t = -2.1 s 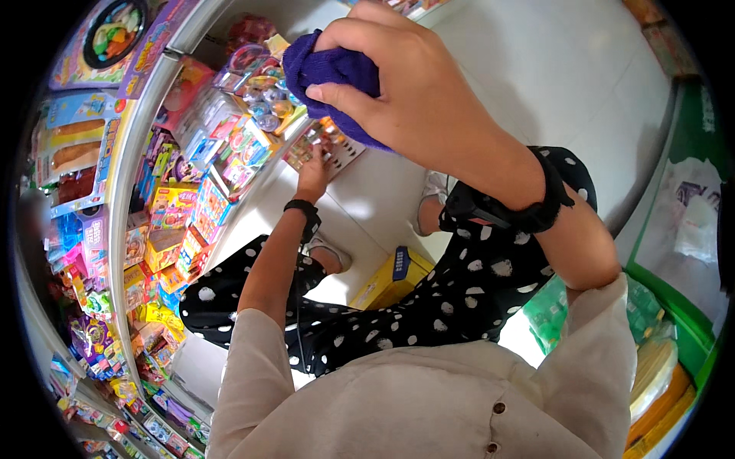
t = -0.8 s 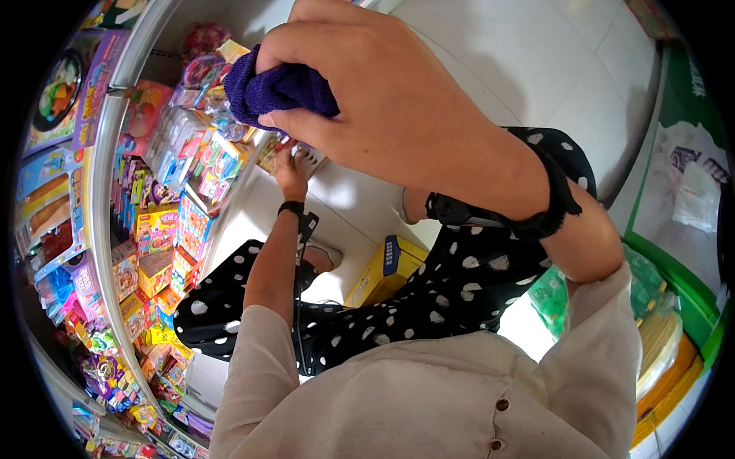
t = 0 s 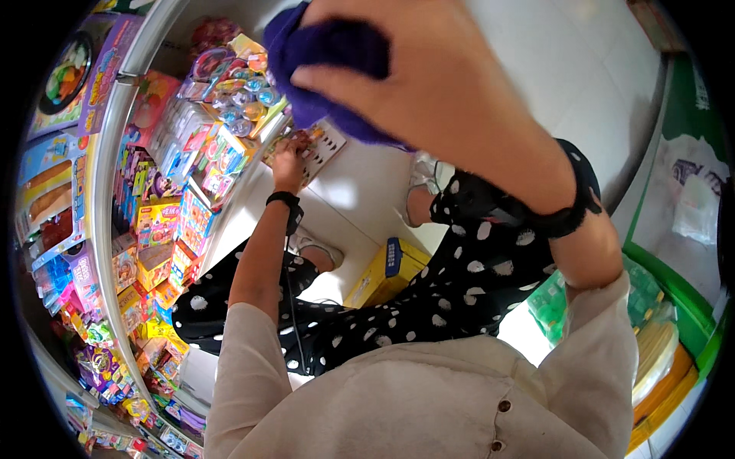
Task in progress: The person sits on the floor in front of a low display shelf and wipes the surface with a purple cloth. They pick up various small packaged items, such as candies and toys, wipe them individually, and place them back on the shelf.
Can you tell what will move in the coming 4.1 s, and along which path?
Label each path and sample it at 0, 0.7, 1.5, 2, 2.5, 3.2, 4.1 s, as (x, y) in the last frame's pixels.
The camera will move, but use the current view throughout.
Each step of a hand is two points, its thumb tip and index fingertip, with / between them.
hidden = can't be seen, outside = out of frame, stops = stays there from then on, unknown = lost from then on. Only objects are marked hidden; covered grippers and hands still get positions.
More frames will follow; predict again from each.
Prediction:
purple cloth: (327, 63) outside (384, 36) (261, 219) (292, 213) (312, 96) (309, 87)
green toy candy pack: hidden (373, 112) (321, 150) (291, 178) (243, 229) (307, 165) hidden
left hand: (302, 148)/(303, 144) (376, 121)/(366, 105) (337, 156)/(321, 147) (303, 229)/(286, 200) (258, 232)/(259, 217) (322, 167)/(313, 163) (310, 159)/(302, 138)
right hand: (327, 80)/(329, 38) outside (362, 38)/(366, 10) (290, 219)/(262, 222) (295, 190)/(271, 193) (295, 85)/(294, 62) (302, 88)/(300, 65)

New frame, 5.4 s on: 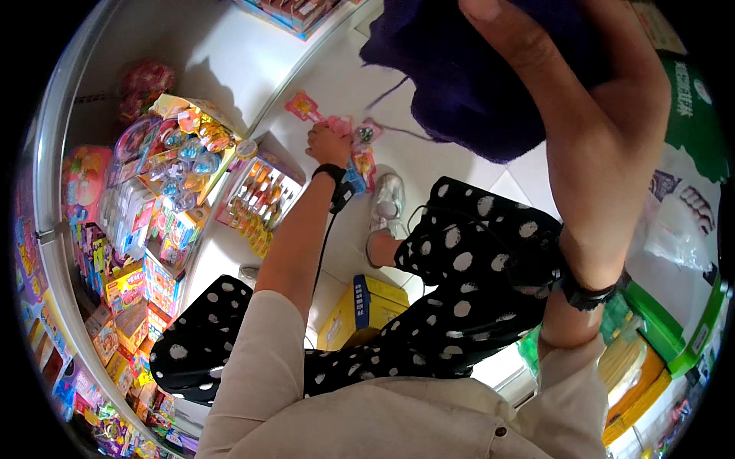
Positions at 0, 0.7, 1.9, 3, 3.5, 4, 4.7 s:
purple cloth: (477, 75) (280, 224) (284, 393) (252, 383) (228, 377) (225, 377) (258, 352)
round pink toy candy pack: (339, 126) (201, 331) (195, 443) (194, 442) (201, 426) (213, 428) outside
left hand: (347, 135)/(323, 130) (255, 241)/(234, 217) (226, 372)/(202, 351) (229, 366)/(215, 345) (235, 361)/(218, 329) (256, 361)/(222, 334) (204, 395)/(173, 375)
right hand: (490, 40)/(493, 10) (297, 220)/(249, 200) (236, 381)/(234, 370) (228, 374)/(226, 373) (167, 366)/(187, 345) (236, 373)/(202, 379) (250, 339)/(228, 340)

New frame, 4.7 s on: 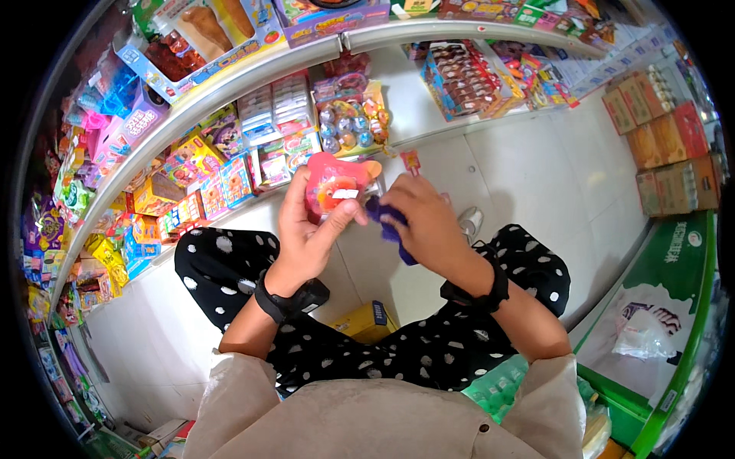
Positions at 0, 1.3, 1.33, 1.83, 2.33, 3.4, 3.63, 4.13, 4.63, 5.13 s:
purple cloth: (392, 224) (528, 203) (531, 212) (526, 204) (527, 199) (555, 190) (552, 184) (543, 193) (553, 199) (549, 194)
round pink toy candy pack: (336, 184) (351, 214) (353, 211) hidden hidden hidden hidden hidden hidden hidden
small blue candy pack: (419, 222) (419, 222) (419, 222) (419, 222) (419, 222) (413, 209) (398, 206) (360, 197) hidden hidden
left hand: (354, 205)/(342, 175) (353, 221)/(347, 211) (354, 219)/(349, 208) (350, 208)/(347, 196) (349, 212)/(346, 205) (408, 237)/(416, 227) (397, 201)/(399, 197) (359, 194)/(357, 191) (363, 201)/(362, 199) (364, 215)/(364, 212)
right hand: (392, 214)/(391, 197) (548, 142)/(543, 141) (552, 146)/(547, 143) (546, 154)/(546, 147) (572, 158)/(574, 149) (579, 175)/(586, 160) (574, 179)/(579, 166) (560, 171)/(563, 160) (560, 169)/(561, 164) (554, 165)/(555, 159)

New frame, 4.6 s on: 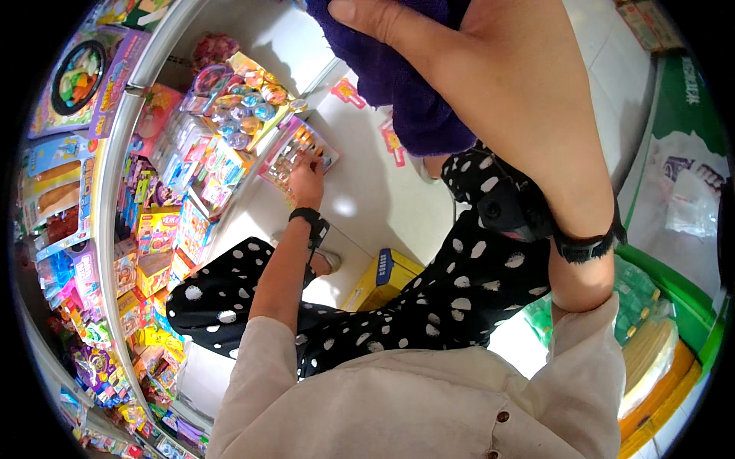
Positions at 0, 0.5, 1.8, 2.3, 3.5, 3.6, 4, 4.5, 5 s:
purple cloth: (402, 80) (391, 76) (450, 51) (491, 56) (368, 68) (357, 71) (337, 87) (353, 87) (345, 94)
left hand: (316, 160)/(313, 159) (325, 172)/(323, 170) (331, 156)/(322, 153) (396, 158)/(389, 134) (301, 150)/(297, 145) (295, 150)/(291, 145) (311, 168)/(307, 162) (310, 163)/(308, 158) (315, 164)/(312, 159)
right hand: (357, 10)/outside (347, 14)/outside outside (508, 9)/outside (359, 47)/(360, 22) (348, 47)/(349, 23) (318, 69)/(315, 45) (333, 67)/(330, 44) (320, 78)/(321, 56)

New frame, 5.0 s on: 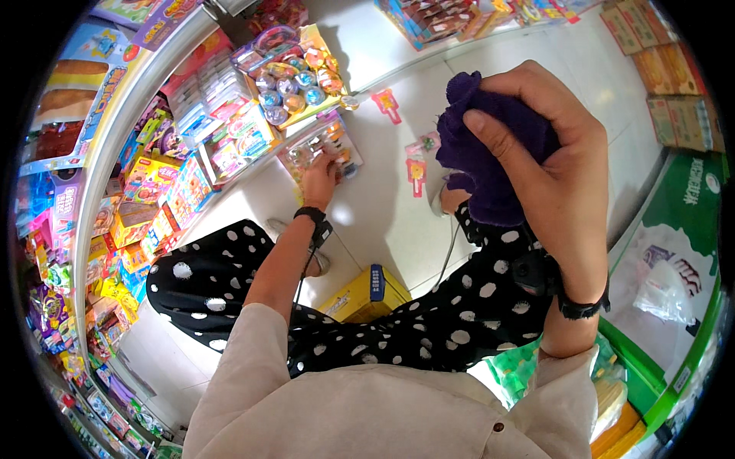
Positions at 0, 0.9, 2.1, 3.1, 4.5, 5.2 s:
purple cloth: (491, 149) (487, 152) (493, 150) (497, 155) (504, 156) (511, 152)
left hand: (336, 164)/(334, 157) (339, 165)/(337, 162) (323, 147)/(317, 141) (326, 146)/(323, 145) (334, 152)/(334, 154) (326, 128)/(326, 123)
right hand: (474, 121)/(483, 102) (473, 123)/(482, 105) (475, 132)/(487, 115) (482, 138)/(494, 118) (491, 139)/(501, 119) (498, 139)/(507, 125)

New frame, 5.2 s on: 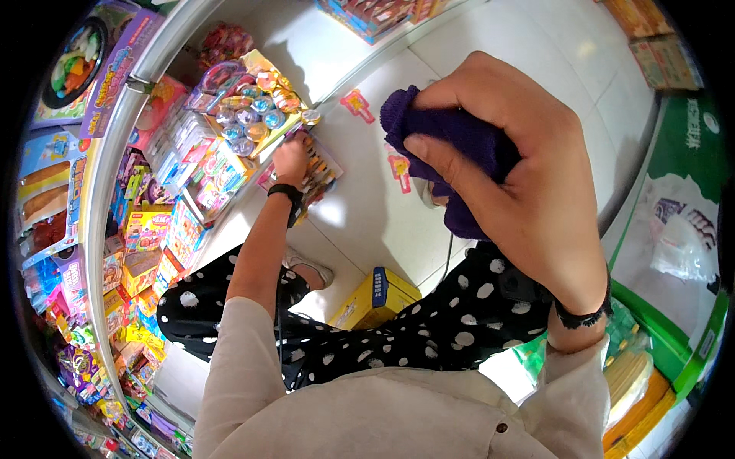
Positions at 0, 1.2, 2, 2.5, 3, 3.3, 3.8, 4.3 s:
purple cloth: (450, 151) (427, 168) (525, 130) (519, 137) (388, 180) (335, 236) (328, 260) (324, 244)
pink and yellow lollipop pack: (401, 171) (401, 171) (401, 171) (405, 172) (314, 246) (259, 333) (250, 394) (239, 383)
left hand: (306, 141)/(305, 136) (309, 156)/(309, 154) (408, 173)/(404, 153) (410, 183)/(402, 167) (365, 206)/(355, 190) (337, 244)/(328, 227) (308, 290)/(295, 271) (283, 288)/(270, 270)
right hand: (433, 140)/(438, 121) (416, 160)/(418, 128) (529, 119)/(531, 89) (518, 121)/(521, 96) (383, 185)/(382, 163) (329, 241)/(322, 223) (316, 276)/(313, 249) (334, 242)/(319, 229)

